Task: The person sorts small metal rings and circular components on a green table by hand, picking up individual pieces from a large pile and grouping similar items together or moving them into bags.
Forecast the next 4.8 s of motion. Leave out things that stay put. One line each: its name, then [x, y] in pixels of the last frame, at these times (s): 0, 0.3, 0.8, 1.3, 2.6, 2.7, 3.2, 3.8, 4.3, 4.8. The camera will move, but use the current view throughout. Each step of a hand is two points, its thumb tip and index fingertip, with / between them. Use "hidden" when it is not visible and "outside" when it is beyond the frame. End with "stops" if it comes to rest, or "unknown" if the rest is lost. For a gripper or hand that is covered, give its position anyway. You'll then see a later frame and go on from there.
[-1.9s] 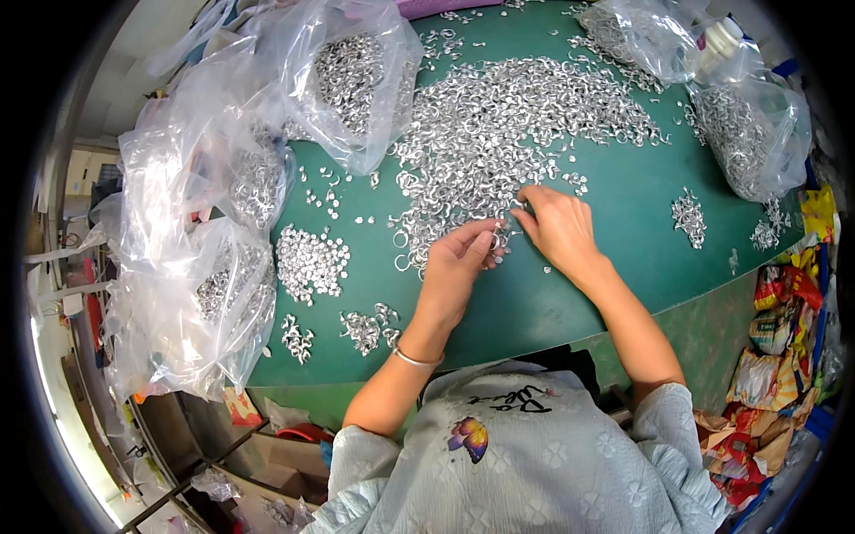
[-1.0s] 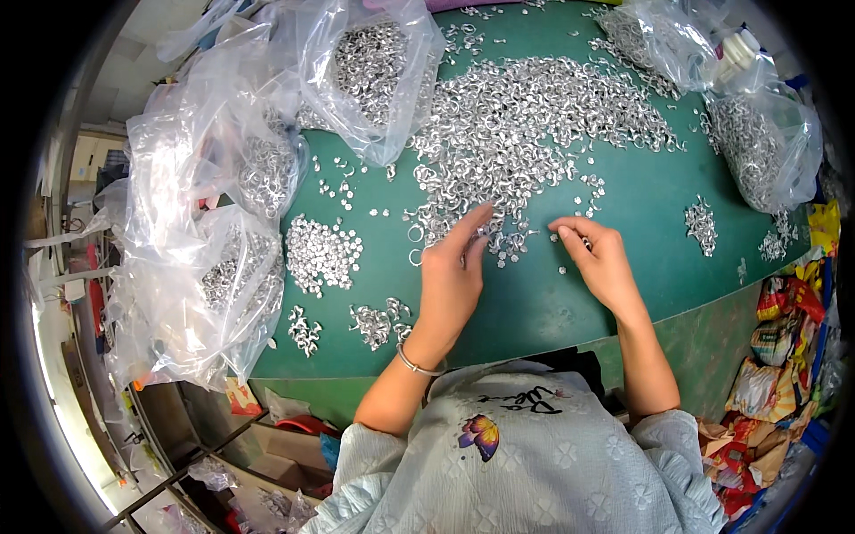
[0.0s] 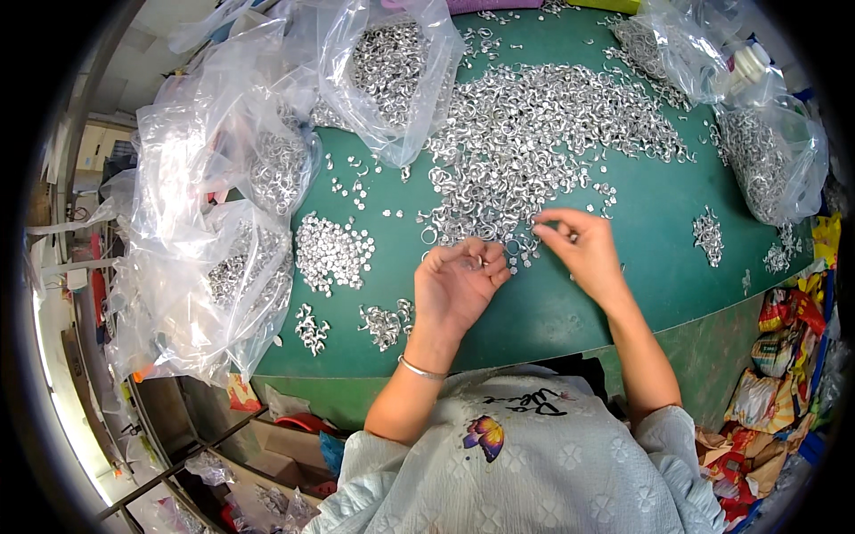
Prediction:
handful of small silver metal pieces: [478, 260] [466, 242] [476, 223] [484, 205] [482, 207] [484, 205] hidden hidden hidden hidden
handful of small silver metal pieces: [572, 236] [574, 223] [576, 199] [587, 196] [599, 192] [614, 191] [583, 178] [601, 174] [598, 184] [588, 167]
left hand: [466, 241]/[474, 252] [494, 227]/[498, 219] [511, 212]/[502, 201] [503, 200]/[500, 191] [484, 179]/[498, 196] [492, 178]/[503, 192] [515, 185]/[510, 174] [509, 162]/[507, 147] [485, 179]/[482, 166] [520, 180]/[513, 165]
right hand: [538, 227]/[540, 224] [525, 217]/[534, 217] [543, 193]/[542, 187] [580, 174]/[574, 179] [606, 174]/[604, 177] [606, 170]/[603, 172] [565, 177]/[569, 173] [582, 147]/[569, 154] [575, 179]/[575, 176] [557, 164]/[559, 158]

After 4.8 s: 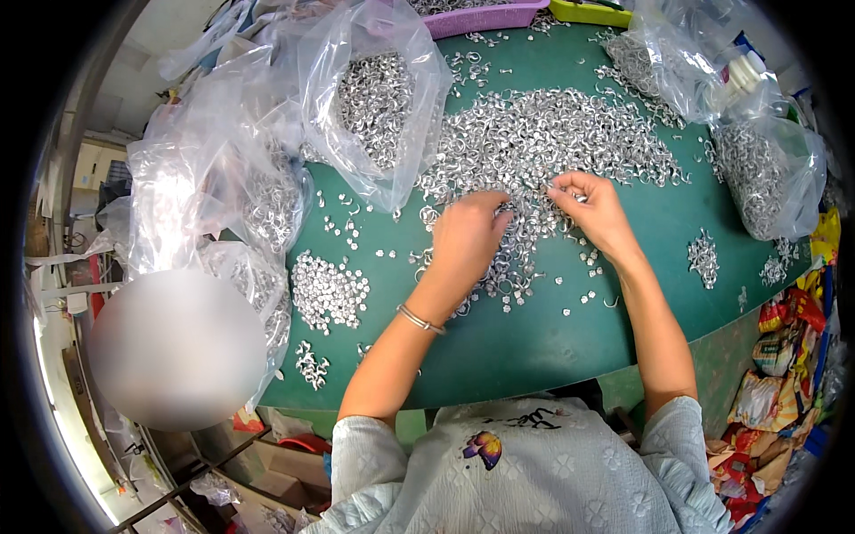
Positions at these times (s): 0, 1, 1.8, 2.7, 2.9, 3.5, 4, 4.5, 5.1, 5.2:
handful of small silver metal pieces: hidden hidden [453, 227] [437, 201] [432, 203] [419, 208] [415, 228] hidden hidden hidden
handful of small silver metal pieces: [578, 196] [579, 182] [588, 227] [549, 202] [547, 205] [535, 207] [524, 209] [518, 200] [541, 210] [540, 209]
left hand: [511, 214]/[503, 199] [519, 212]/[517, 197] [456, 200]/[458, 199] [448, 206]/[437, 194] [451, 200]/[436, 184] [441, 203]/[432, 204] [440, 223]/[435, 215] [430, 220]/[430, 225] [434, 219]/[426, 205] [434, 219]/[426, 205]
right hand: [547, 195]/[550, 188] [551, 183]/[548, 172] [571, 188]/[559, 207] [521, 205]/[519, 207] [519, 206]/[519, 207] [454, 198]/[457, 191] [492, 184]/[486, 187] [491, 208]/[487, 203] [510, 179]/[495, 181] [498, 187]/[490, 185]

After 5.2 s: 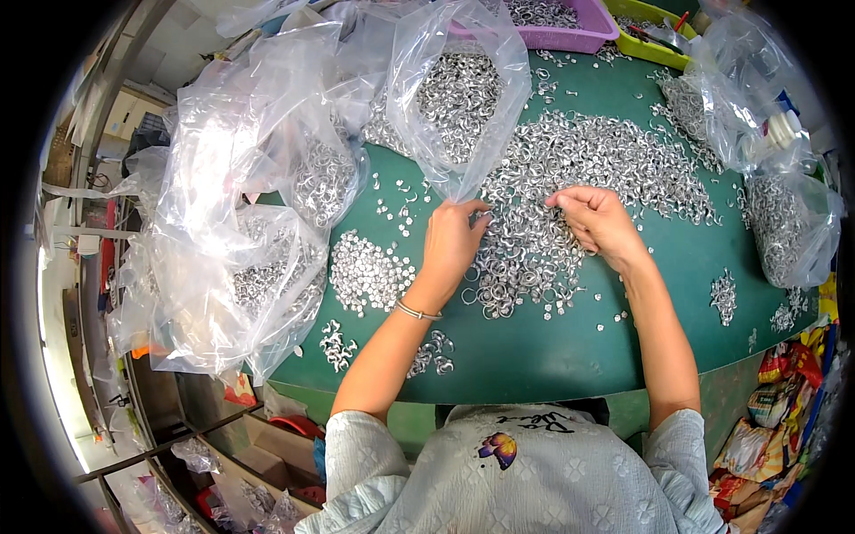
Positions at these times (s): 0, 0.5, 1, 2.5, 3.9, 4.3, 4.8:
handful of small silver metal pieces: hidden [466, 224] [465, 227] hidden [529, 277] [571, 292] [526, 351]
handful of small silver metal pieces: [593, 227] [590, 221] [548, 233] hidden [596, 261] hidden hidden
left hand: [487, 219]/[481, 205] [482, 216]/[479, 210] [484, 222]/[483, 221] [479, 218]/[490, 226] [520, 252]/[542, 244] [545, 254]/[569, 254] [521, 308]/[534, 327]
right hand: [558, 200]/[549, 197] [570, 198]/[567, 207] [532, 235]/[531, 226] [534, 240]/[530, 231] [601, 231]/[587, 234] [624, 280]/[592, 274] [527, 266]/[519, 232]

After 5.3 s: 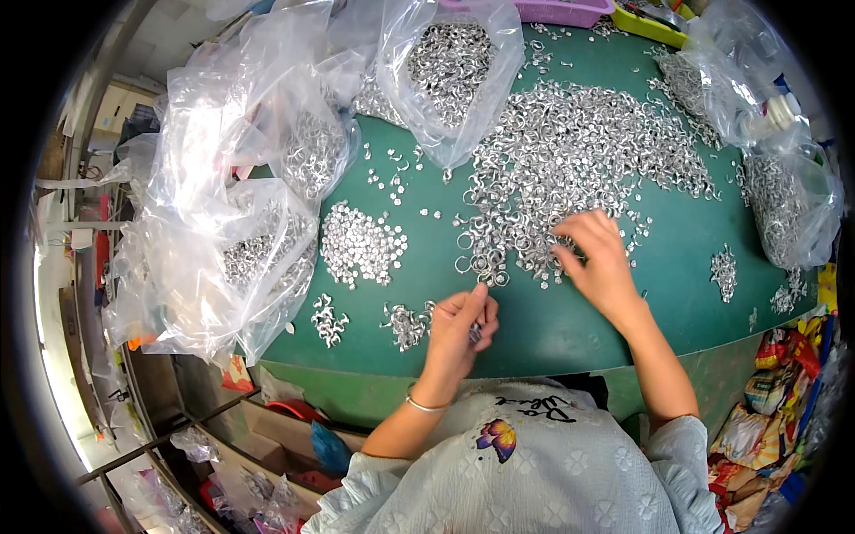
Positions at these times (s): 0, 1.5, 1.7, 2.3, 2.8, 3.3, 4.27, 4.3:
left hand: [479, 285]/[488, 313] [498, 272]/[489, 255] [498, 270]/[490, 251] [504, 266]/[501, 256] [486, 253]/[482, 236] [517, 238]/[512, 226] [497, 250]/[495, 234] [490, 243]/[487, 228]
right hand: [553, 255]/[553, 233] [575, 219]/[575, 211] [586, 221]/[585, 211] [597, 228]/[594, 229] [547, 235]/[559, 232] [602, 211]/[594, 215] [556, 224]/[556, 201] [557, 232]/[556, 209]

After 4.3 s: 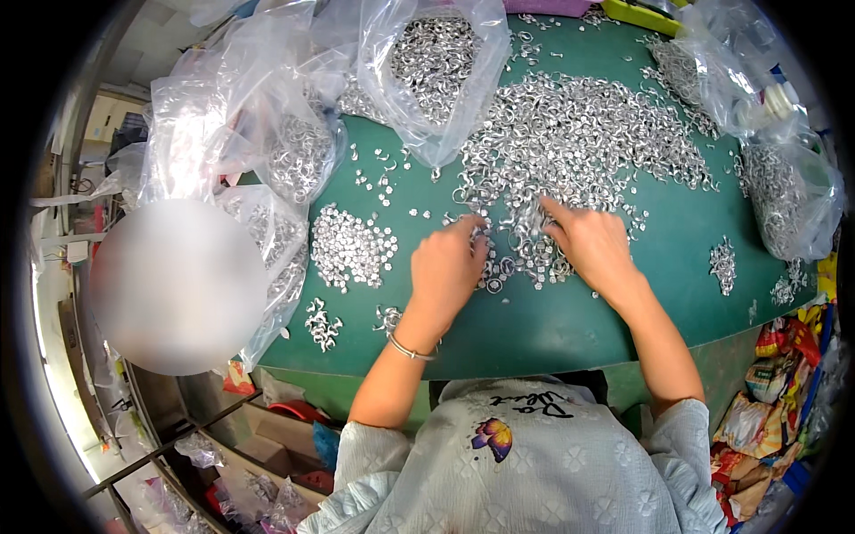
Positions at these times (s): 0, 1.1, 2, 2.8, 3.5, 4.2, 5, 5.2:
handful of small silver metal pieces: hidden hidden [462, 304] [563, 300] [538, 317] [542, 315] [546, 313] [553, 309]
left hand: [482, 242]/[478, 226] [478, 285]/[473, 269] [459, 273]/[470, 286] [544, 263]/[572, 250] [539, 280]/[553, 282] unknown
right hand: [550, 229]/[548, 204] [524, 282]/[525, 268] [552, 275]/[558, 268] [598, 283]/[567, 262] [579, 249]/[580, 240] [597, 241]/[595, 229] [633, 238]/[626, 228] [608, 256]/[607, 246]

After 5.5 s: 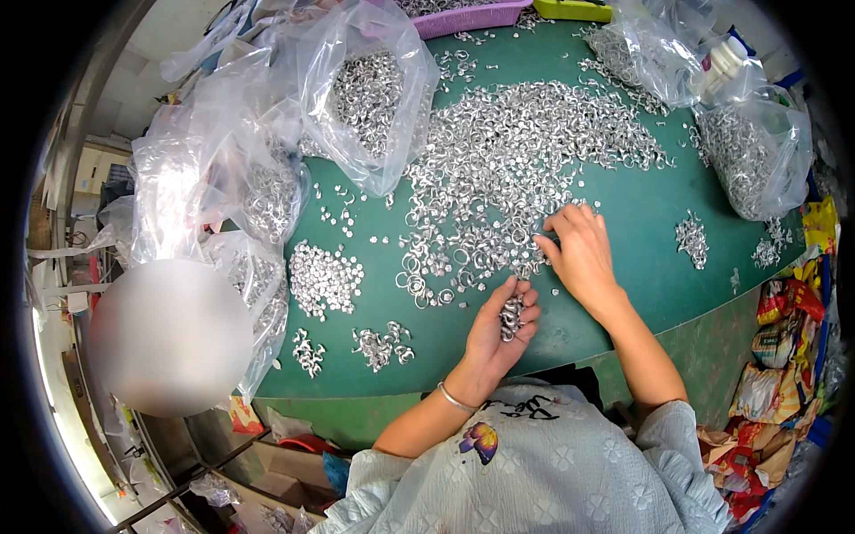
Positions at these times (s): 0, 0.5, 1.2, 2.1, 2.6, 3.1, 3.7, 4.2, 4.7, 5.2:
handful of small silver metal pieces: [510, 318] [505, 324] [512, 322] [728, 183] hidden hidden hidden hidden hidden hidden
left hand: [508, 280]/[523, 287] [504, 284]/[515, 297] [501, 292]/[517, 286] [741, 152]/[743, 167] [792, 127]/[791, 130] [468, 141]/[467, 116] [468, 298]/[451, 260] [484, 301]/[479, 266] [483, 289]/[486, 265] [456, 279]/[455, 256]
right hand: [545, 237]/[551, 232] [550, 241]/[548, 239] [550, 243]/[550, 239] [732, 199]/[758, 171] [758, 213]/[757, 177] [534, 159]/[532, 121] [518, 292]/[502, 268] [532, 282]/[522, 259] [543, 291]/[542, 275] [543, 255]/[537, 243]

